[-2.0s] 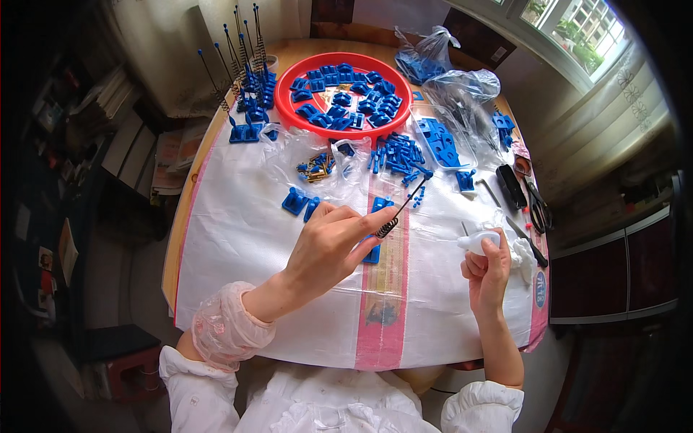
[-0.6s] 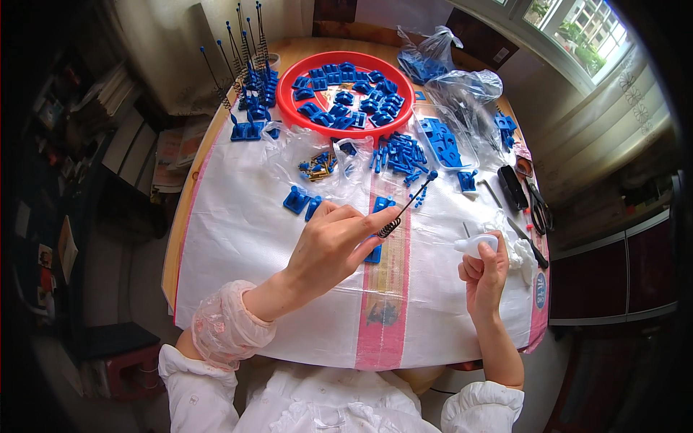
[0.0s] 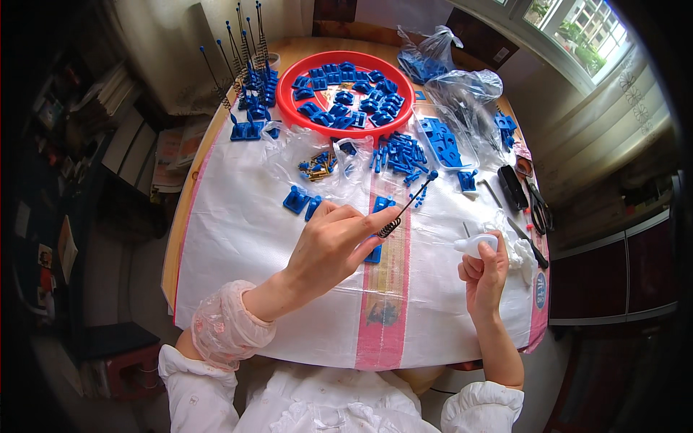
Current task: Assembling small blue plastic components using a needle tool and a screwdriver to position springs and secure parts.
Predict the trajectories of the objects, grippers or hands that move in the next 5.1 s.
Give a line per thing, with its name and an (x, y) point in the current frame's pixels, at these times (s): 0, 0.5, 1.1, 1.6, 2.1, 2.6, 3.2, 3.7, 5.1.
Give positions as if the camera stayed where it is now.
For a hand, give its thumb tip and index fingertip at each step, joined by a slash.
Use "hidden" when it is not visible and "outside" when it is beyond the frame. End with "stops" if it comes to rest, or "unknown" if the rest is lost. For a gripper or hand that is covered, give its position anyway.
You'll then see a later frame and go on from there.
small white glue bottle with thin nozzle: (478, 245) (481, 245) (481, 267) (479, 271) (484, 263) (492, 239) (460, 188) (452, 189) (483, 194)
right hand: (482, 240)/(483, 239) (486, 239)/(487, 239) (482, 264)/(488, 260) (478, 269)/(486, 263) (486, 261)/(490, 258) (497, 232)/(498, 240) (464, 176)/(467, 187) (454, 179)/(454, 187) (490, 183)/(489, 193)

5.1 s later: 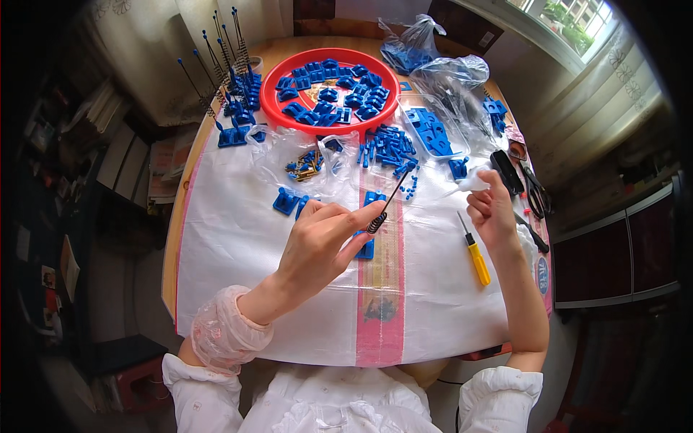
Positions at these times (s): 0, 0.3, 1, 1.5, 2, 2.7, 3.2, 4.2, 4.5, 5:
small white glue bottle with thin nozzle: (475, 181) (521, 188) (494, 236) (472, 252) (498, 245) (475, 262) (468, 265) (458, 250) stops
right hand: (481, 170)/(481, 180) (529, 186)/(517, 181) (500, 235)/(498, 229) (476, 252)/(477, 250) (503, 250)/(499, 232) (462, 269)/(472, 254) (456, 273)/(461, 257) (450, 259)/(454, 243) stops

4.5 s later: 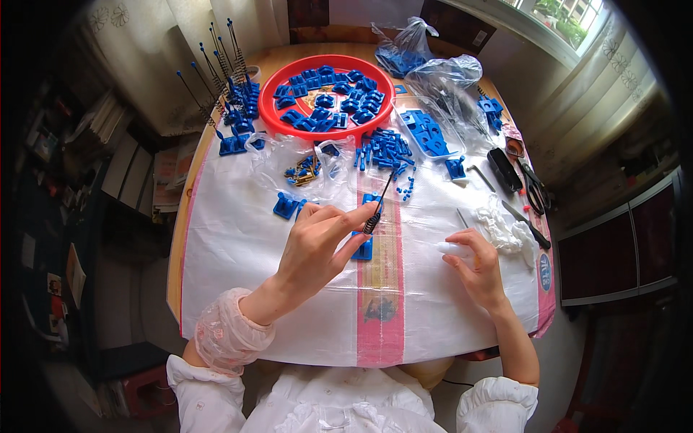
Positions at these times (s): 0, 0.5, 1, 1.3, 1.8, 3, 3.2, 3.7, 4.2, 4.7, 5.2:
small white glue bottle with thin nozzle: (456, 249) (457, 252) (458, 254) (459, 255) (455, 254) (456, 255) (458, 256) (495, 235) (507, 182) (489, 180) (482, 181)
right hand: (446, 258)/(451, 243) (446, 261)/(451, 246) (447, 264)/(451, 248) (447, 264)/(452, 248) (445, 265)/(451, 248) (445, 265)/(452, 249) (447, 265)/(454, 248) (493, 238)/(496, 225) (507, 181)/(509, 176) (483, 180)/(490, 174) (405, 243)/(407, 230)

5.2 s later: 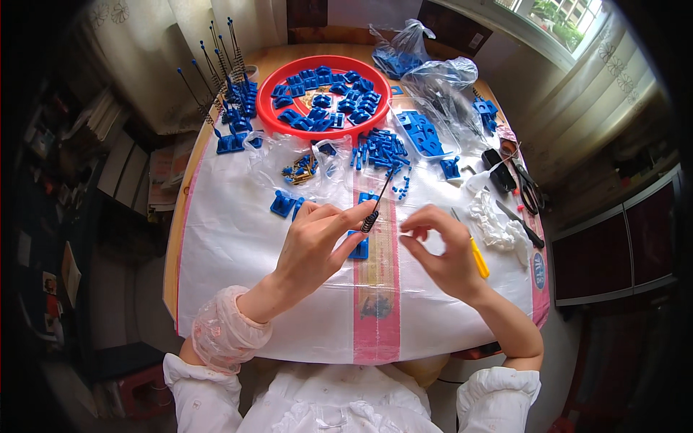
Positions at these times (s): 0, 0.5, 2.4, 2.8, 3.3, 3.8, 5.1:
black coiled spring rod with blue tip: (376, 206) (383, 208) (383, 206) (389, 205) (399, 208) (407, 208) (411, 210)
left hand: (361, 239)/(374, 202) (364, 239)/(379, 202) (361, 233)/(377, 206) (361, 229)/(376, 202) (357, 256)/(360, 219) (361, 260)/(364, 230) (362, 259)/(362, 234)
right hand: (403, 241)/(405, 228) (370, 241)/(372, 222) (368, 238)/(369, 222) (370, 237)/(370, 223) (373, 237)/(371, 222) (375, 240)/(371, 222) (377, 242)/(369, 226)

